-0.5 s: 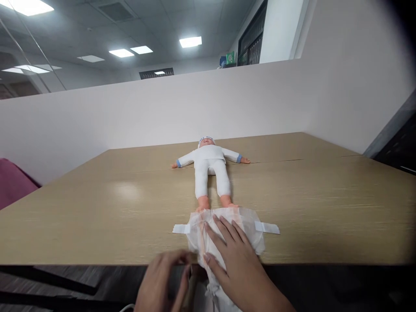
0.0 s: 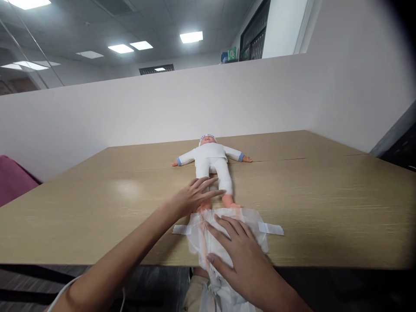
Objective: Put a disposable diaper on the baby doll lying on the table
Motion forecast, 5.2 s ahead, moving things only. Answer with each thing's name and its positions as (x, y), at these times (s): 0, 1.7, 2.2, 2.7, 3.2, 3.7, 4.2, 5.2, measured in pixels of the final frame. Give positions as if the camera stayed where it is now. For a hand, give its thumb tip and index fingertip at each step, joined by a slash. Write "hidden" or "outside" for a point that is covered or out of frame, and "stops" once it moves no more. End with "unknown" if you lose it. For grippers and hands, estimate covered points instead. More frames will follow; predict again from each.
baby doll in white outfit: (211, 161) (210, 137) (202, 149) (205, 158) (207, 159) (207, 158) (207, 158) (209, 167)
white disposable diaper: (226, 251) hidden hidden (212, 186) (212, 186) (212, 186) (212, 186) (210, 163)
left hand: (198, 200)/(222, 191) (214, 141)/(215, 133) (217, 156)/(220, 144) (202, 188)/(209, 174) (184, 199)/(198, 186) (187, 196)/(199, 190) (202, 200)/(200, 187) (201, 150)/(202, 153)

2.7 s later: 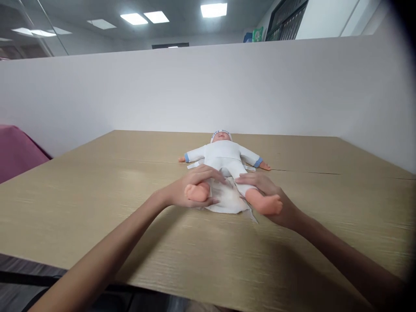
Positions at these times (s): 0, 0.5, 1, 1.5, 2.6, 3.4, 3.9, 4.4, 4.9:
baby doll in white outfit: (224, 161) (222, 160) (223, 160) (223, 159) (227, 174) stops
white disposable diaper: (226, 192) (226, 192) (226, 192) (226, 192) (226, 166) (226, 176) (229, 182) (229, 182) (225, 184)
left hand: (219, 202)/(228, 184) (192, 205)/(211, 193) (195, 202)/(211, 197) (213, 211)/(212, 194) (218, 149)/(217, 152) (217, 156)/(216, 154) (217, 161)/(215, 165) (214, 163)/(214, 162) (213, 165)/(212, 165)

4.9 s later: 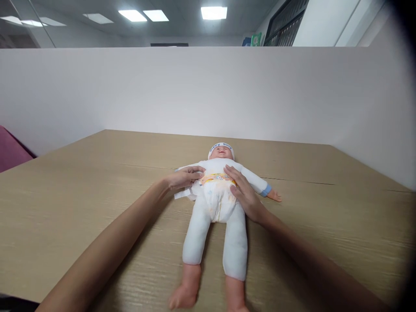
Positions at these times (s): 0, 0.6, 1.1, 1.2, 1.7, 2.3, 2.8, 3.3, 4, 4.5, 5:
white disposable diaper: (219, 196) (223, 203) (220, 204) (220, 205) (221, 204) (222, 205) (223, 196) (220, 198) stops
left hand: (206, 176)/(206, 174) (243, 180)/(239, 178) (246, 197)/(241, 182) (246, 196)/(241, 181) (246, 195)/(240, 180) (245, 192)/(240, 177) (216, 176)/(215, 167) (190, 195)/(182, 193) (211, 174)/(205, 185) (214, 174)/(209, 184) (212, 176)/(211, 177)
right hand: (231, 186)/(225, 170) (256, 200)/(266, 204) (254, 205)/(263, 210) (252, 205)/(262, 214) (246, 178)/(256, 189) (243, 188)/(237, 181) (241, 200)/(234, 180) (229, 184)/(224, 178) (212, 179)/(221, 183) (210, 185)/(220, 183) (214, 175)/(223, 183)

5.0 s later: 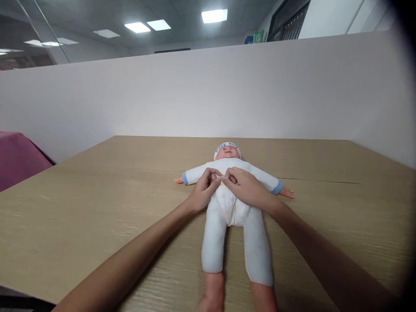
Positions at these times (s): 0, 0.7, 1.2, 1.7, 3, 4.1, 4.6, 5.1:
left hand: (222, 177)/(221, 178) (228, 219)/(226, 222) (231, 223)/(217, 221) (229, 223)/(217, 225) (225, 220)/(218, 212) (224, 208)/(224, 209) (222, 206)/(222, 207) (221, 205)/(220, 208)
right hand: (224, 176)/(234, 184) (237, 227)/(236, 231) (242, 221)/(245, 228) (240, 234)/(235, 222) (239, 227)/(242, 221) (247, 215)/(247, 217) (246, 217)/(247, 220) (246, 214)/(252, 223)

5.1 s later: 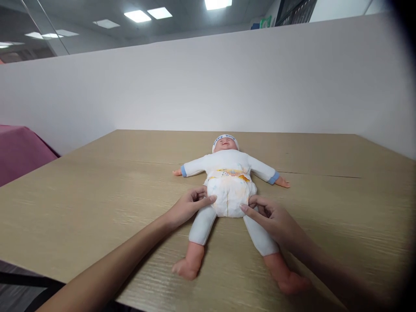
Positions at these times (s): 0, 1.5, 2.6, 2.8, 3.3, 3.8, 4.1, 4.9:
left hand: (217, 197)/(217, 200) (207, 193)/(208, 189) (209, 194)/(211, 191) (209, 194)/(210, 191) (205, 190)/(206, 183) (208, 192)/(209, 180) stops
right hand: (242, 206)/(249, 215) (254, 198)/(253, 176) (249, 202)/(244, 177) (253, 194)/(250, 175) (246, 179)/(253, 184) (255, 172)/(264, 183) (251, 168)/(259, 179) (246, 183)/(244, 179)

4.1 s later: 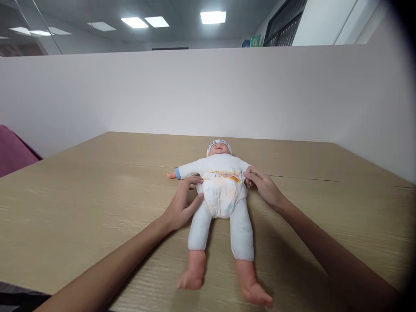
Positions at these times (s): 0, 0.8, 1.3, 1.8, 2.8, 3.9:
baby doll in white outfit: (220, 184) (220, 184) (220, 184) (220, 184) (222, 183) outside
left hand: (201, 194)/(202, 183) (202, 196)/(203, 184) (203, 195)/(204, 184) (203, 196)/(204, 184) (200, 174)/(195, 165) unknown
right hand: (243, 171)/(250, 182) (238, 185)/(236, 182) (244, 191)/(241, 177) (242, 195)/(233, 179) (254, 183)/(256, 173) outside

